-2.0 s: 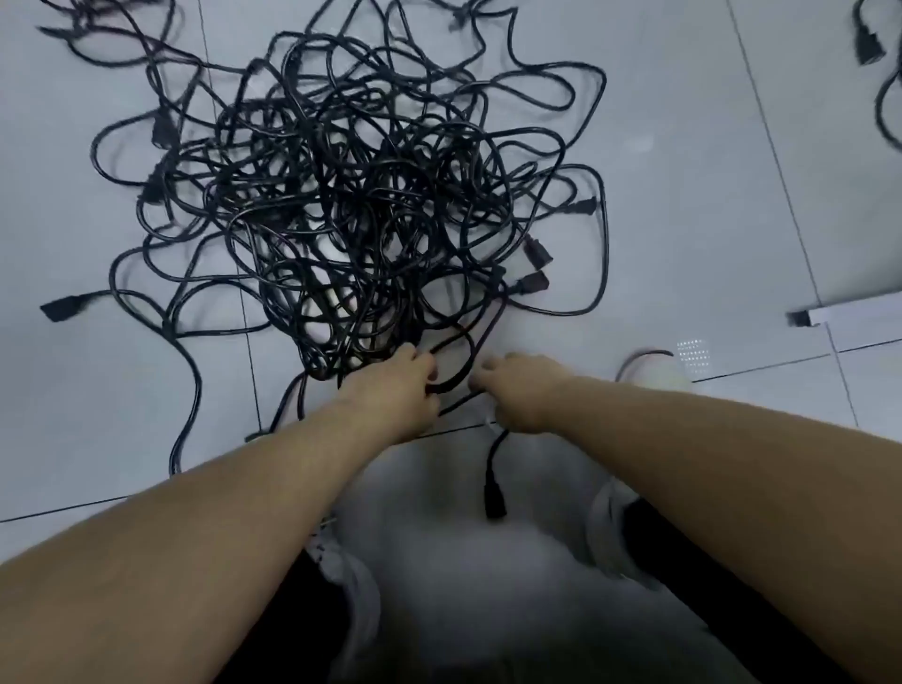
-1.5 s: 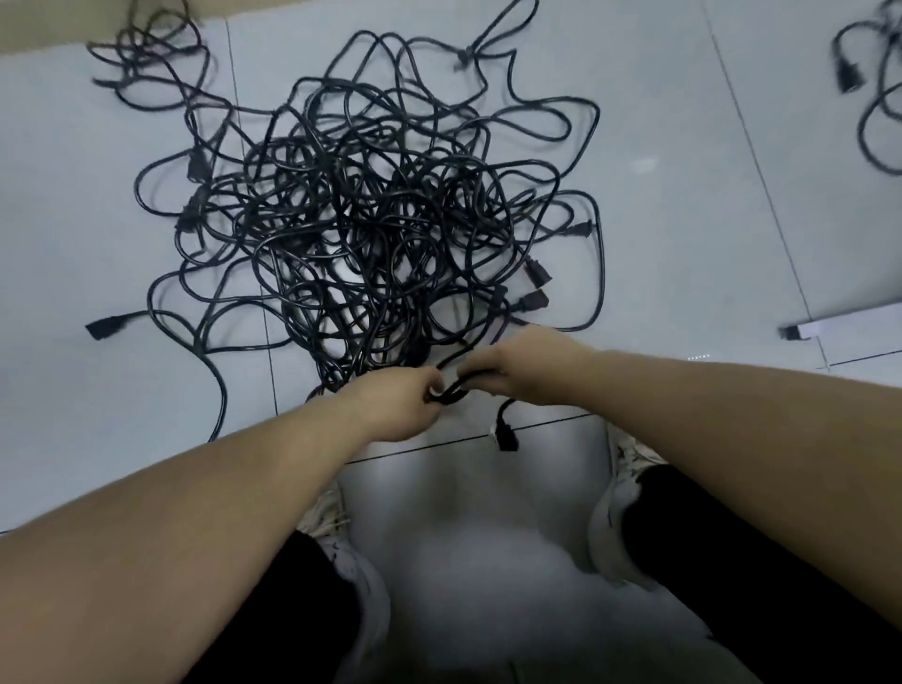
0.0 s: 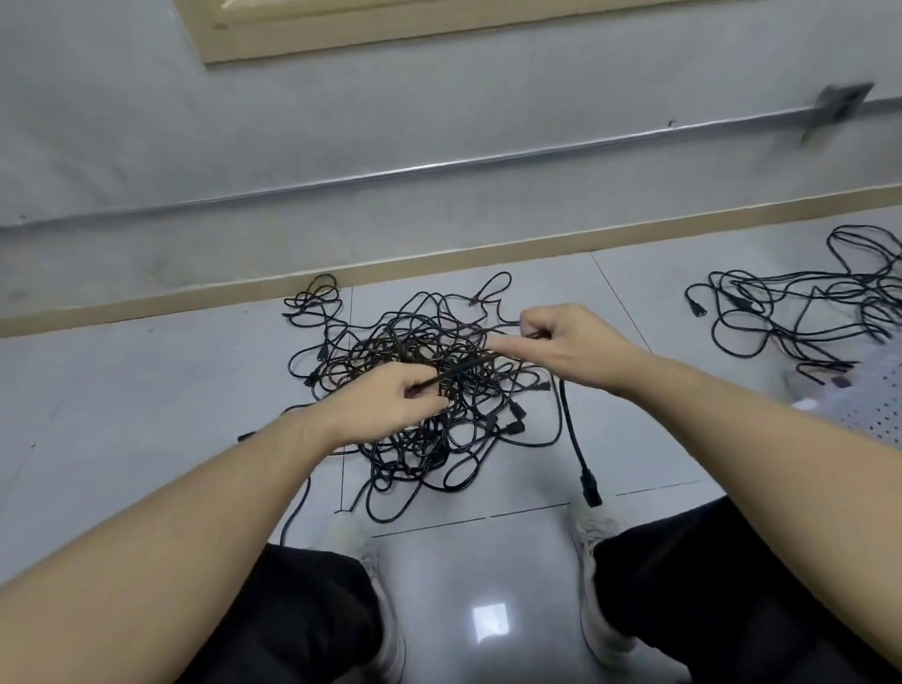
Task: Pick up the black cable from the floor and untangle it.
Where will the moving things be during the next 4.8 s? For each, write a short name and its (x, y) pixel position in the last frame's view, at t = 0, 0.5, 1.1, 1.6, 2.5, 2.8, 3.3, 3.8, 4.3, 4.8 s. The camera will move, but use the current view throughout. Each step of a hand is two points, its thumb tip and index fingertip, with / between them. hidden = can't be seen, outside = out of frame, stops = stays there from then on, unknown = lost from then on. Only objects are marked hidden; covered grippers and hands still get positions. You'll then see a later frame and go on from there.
black power cable: (468, 364) (501, 319) (476, 317) (502, 311) (523, 314) (509, 323) (527, 340) (571, 298) (592, 403) (573, 297)
left hand: (452, 403)/(419, 407) (421, 331)/(409, 363) (458, 314)/(455, 368) (405, 339)/(389, 364) (422, 346)/(391, 369) (470, 342)/(436, 361) (449, 367)/(420, 392) (480, 324)/(461, 345) (526, 308)/(512, 328) (443, 346)/(415, 377)
right hand: (487, 342)/(545, 346) (558, 319)/(585, 347) (492, 312)/(550, 325) (553, 303)/(581, 320) (569, 310)/(614, 330) (538, 343)/(520, 330) (559, 341)/(626, 331) (553, 355)/(552, 316) (499, 378)/(502, 362) (598, 291)/(647, 309)

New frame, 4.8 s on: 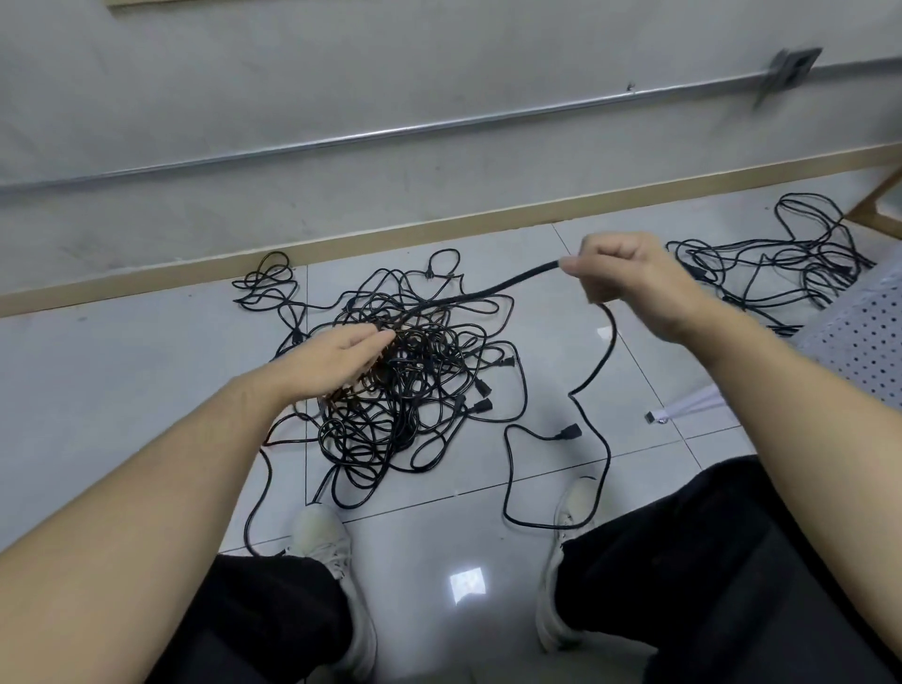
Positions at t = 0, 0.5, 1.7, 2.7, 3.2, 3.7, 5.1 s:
black power cable: (528, 274) (536, 391) (531, 347) (555, 376) (508, 362) (452, 386) (385, 355)
left hand: (395, 329)/(367, 363) (476, 313)/(466, 319) (415, 330)/(426, 332) (423, 278)/(428, 304) (454, 297)/(454, 342) (486, 330)/(498, 342) (325, 254)/(331, 231)
right hand: (553, 266)/(603, 285) (468, 356)/(468, 343) (491, 261)/(507, 289) (466, 276)/(499, 299) (482, 239)/(470, 262) (497, 212)/(491, 246) (431, 356)/(461, 372)

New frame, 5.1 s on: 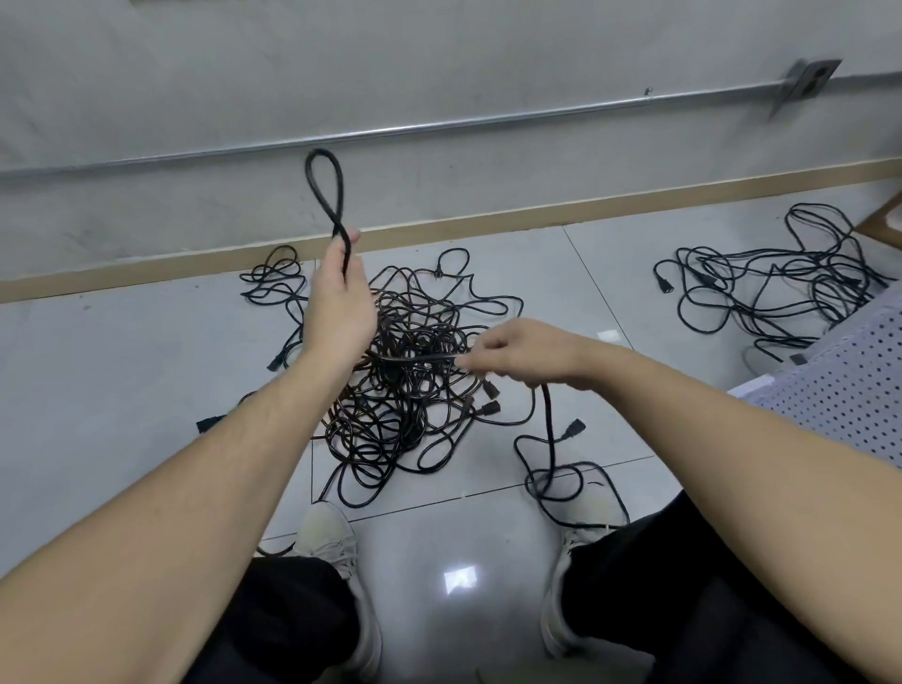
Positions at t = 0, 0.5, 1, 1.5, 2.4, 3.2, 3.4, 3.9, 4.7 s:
black power cable: (409, 360) (473, 310) (480, 317) (488, 332) (341, 292) (472, 326) (483, 329) (480, 329) (455, 306)
left hand: (350, 255)/(356, 231) (480, 328)/(485, 335) (498, 334)/(485, 348) (506, 387)/(508, 365) (355, 289)/(351, 267) (476, 347)/(507, 317) (492, 356)/(531, 348) (507, 359)/(523, 366) (482, 318)/(503, 326)
right hand: (455, 362)/(485, 379) (494, 264)/(491, 285) (506, 246)/(527, 253) (516, 240)/(552, 250) (472, 342)/(494, 364) (495, 262)/(491, 273) (498, 258)/(531, 267) (499, 237)/(526, 295) (516, 263)/(466, 308)

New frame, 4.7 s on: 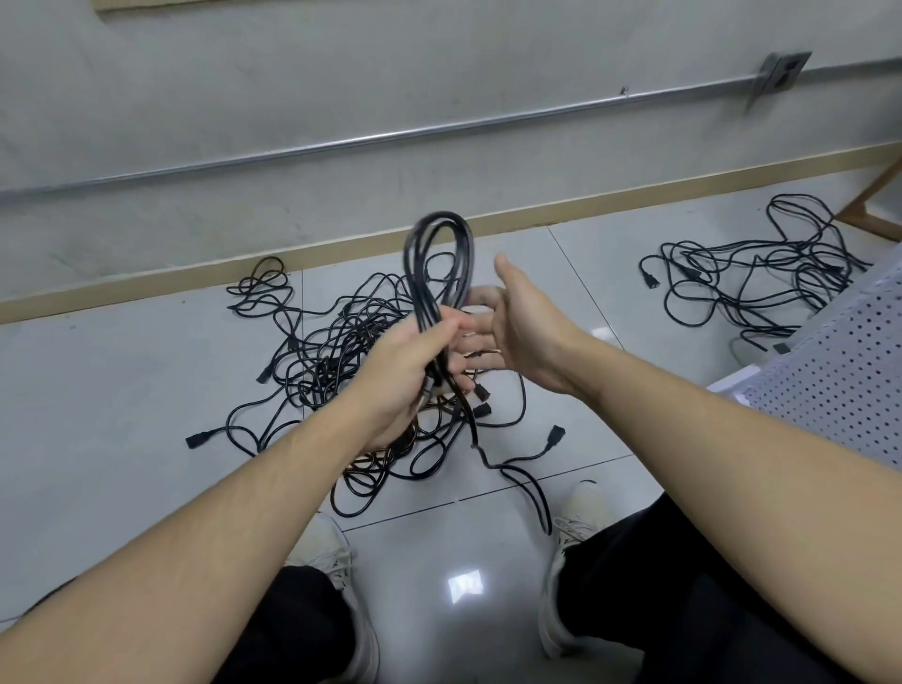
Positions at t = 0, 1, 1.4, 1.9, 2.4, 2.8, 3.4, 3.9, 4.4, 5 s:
black power cable: (430, 310) (389, 313) (422, 312) (429, 319) (459, 331) (468, 336) (361, 287) (356, 296) (423, 318) (459, 337)
left hand: (456, 320)/(476, 328) (403, 334)/(420, 331) (445, 288)/(463, 336) (432, 329)/(409, 368) (477, 345)/(461, 370) (503, 348)/(484, 378) (374, 264)/(381, 294) (377, 295)/(389, 317) (438, 317)/(447, 344) (469, 355)/(474, 385)
right hand: (489, 265)/(442, 312) (457, 304)/(480, 323) (457, 286)/(467, 293) (480, 267)/(498, 286) (485, 246)/(505, 247) (498, 235)/(510, 250) (422, 345)/(435, 388) (468, 344)/(465, 347) (463, 324)/(499, 320) (493, 265)/(500, 276)

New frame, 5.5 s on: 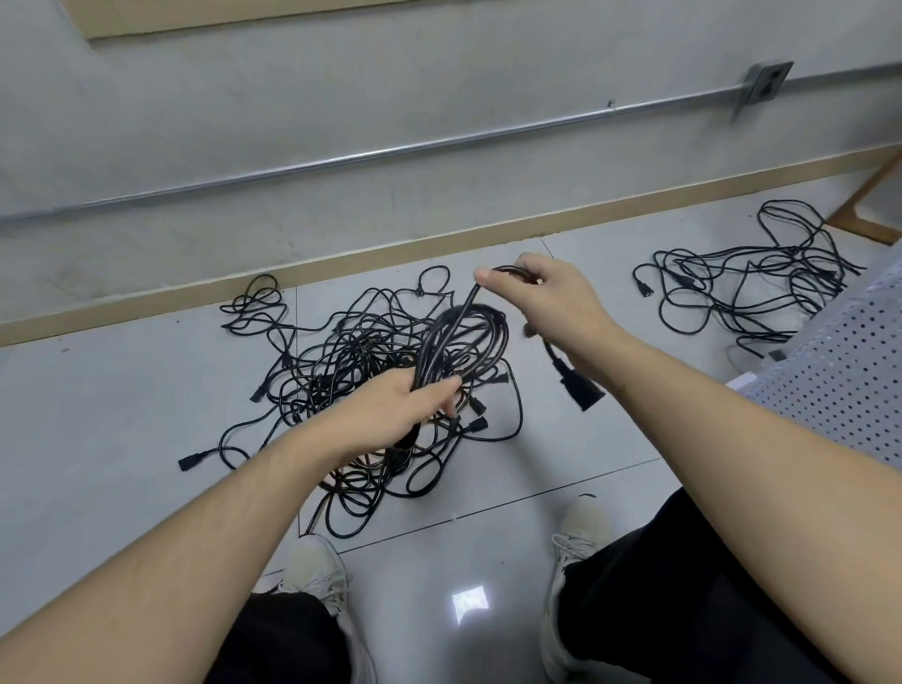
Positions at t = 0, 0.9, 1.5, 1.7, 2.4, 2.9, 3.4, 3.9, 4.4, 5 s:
black power cable: (440, 364) (439, 362) (445, 368) (428, 366) (447, 361) (385, 363) (440, 431) (457, 383) (409, 354) (448, 390)
left hand: (456, 374)/(453, 413) (454, 372)/(449, 409) (469, 385)/(477, 361) (437, 388)/(432, 388) (451, 388)/(435, 369) (351, 369)/(361, 327) (454, 472)/(423, 423) (457, 408)/(432, 405) (396, 346)/(393, 333) (420, 379)/(421, 388)
right hand: (475, 271)/(511, 293) (460, 286)/(507, 288) (474, 270)/(510, 283) (478, 277)/(495, 305) (464, 342)/(485, 378) (405, 402)/(434, 401) (416, 398)/(438, 382) (468, 370)/(478, 378) (432, 396)/(439, 411) (432, 361)/(455, 340)

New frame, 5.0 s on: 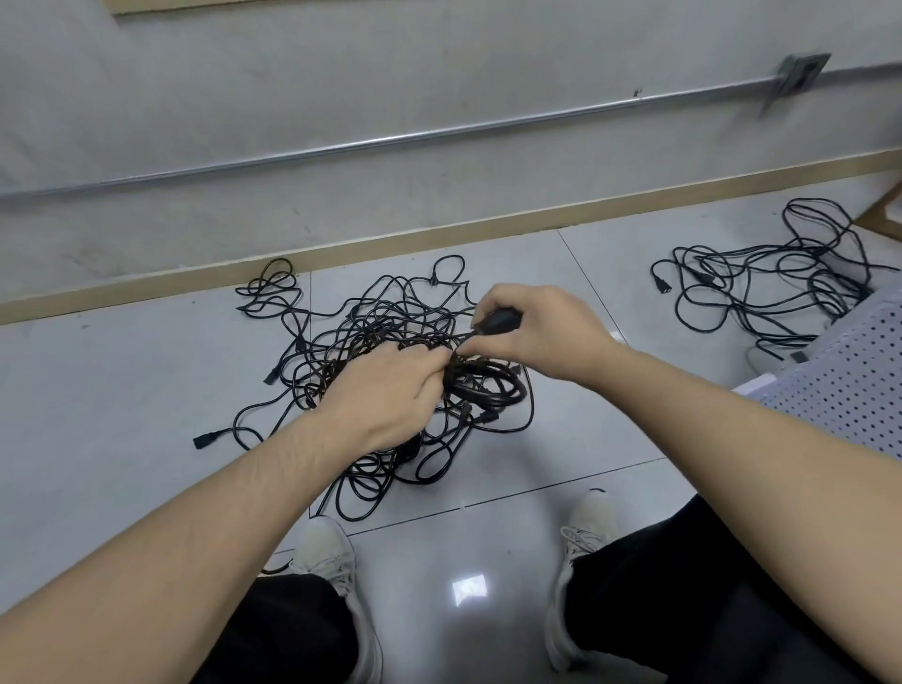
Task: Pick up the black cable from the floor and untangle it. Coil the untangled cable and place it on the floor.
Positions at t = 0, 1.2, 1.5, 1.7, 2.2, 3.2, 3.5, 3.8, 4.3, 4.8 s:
black power cable: (468, 378) (448, 369) (455, 384) (457, 388) (445, 390) (448, 402) (458, 392) (453, 378) (516, 378) (634, 434)
left hand: (440, 366)/(440, 375) (430, 351)/(460, 324) (448, 370)/(477, 335) (447, 385)/(483, 345) (465, 326)/(483, 335) (458, 304)/(485, 332) (503, 353)/(488, 338) (463, 321)/(449, 312) (525, 319)/(505, 313) (635, 385)/(619, 392)
right hand: (454, 348)/(478, 328) (477, 305)/(472, 287) (468, 299)/(469, 287) (465, 301)/(467, 293) (466, 300)/(463, 298) (466, 339)/(461, 326) (464, 326)/(473, 323) (446, 320)/(451, 305) (543, 307)/(539, 299) (637, 376)/(641, 367)

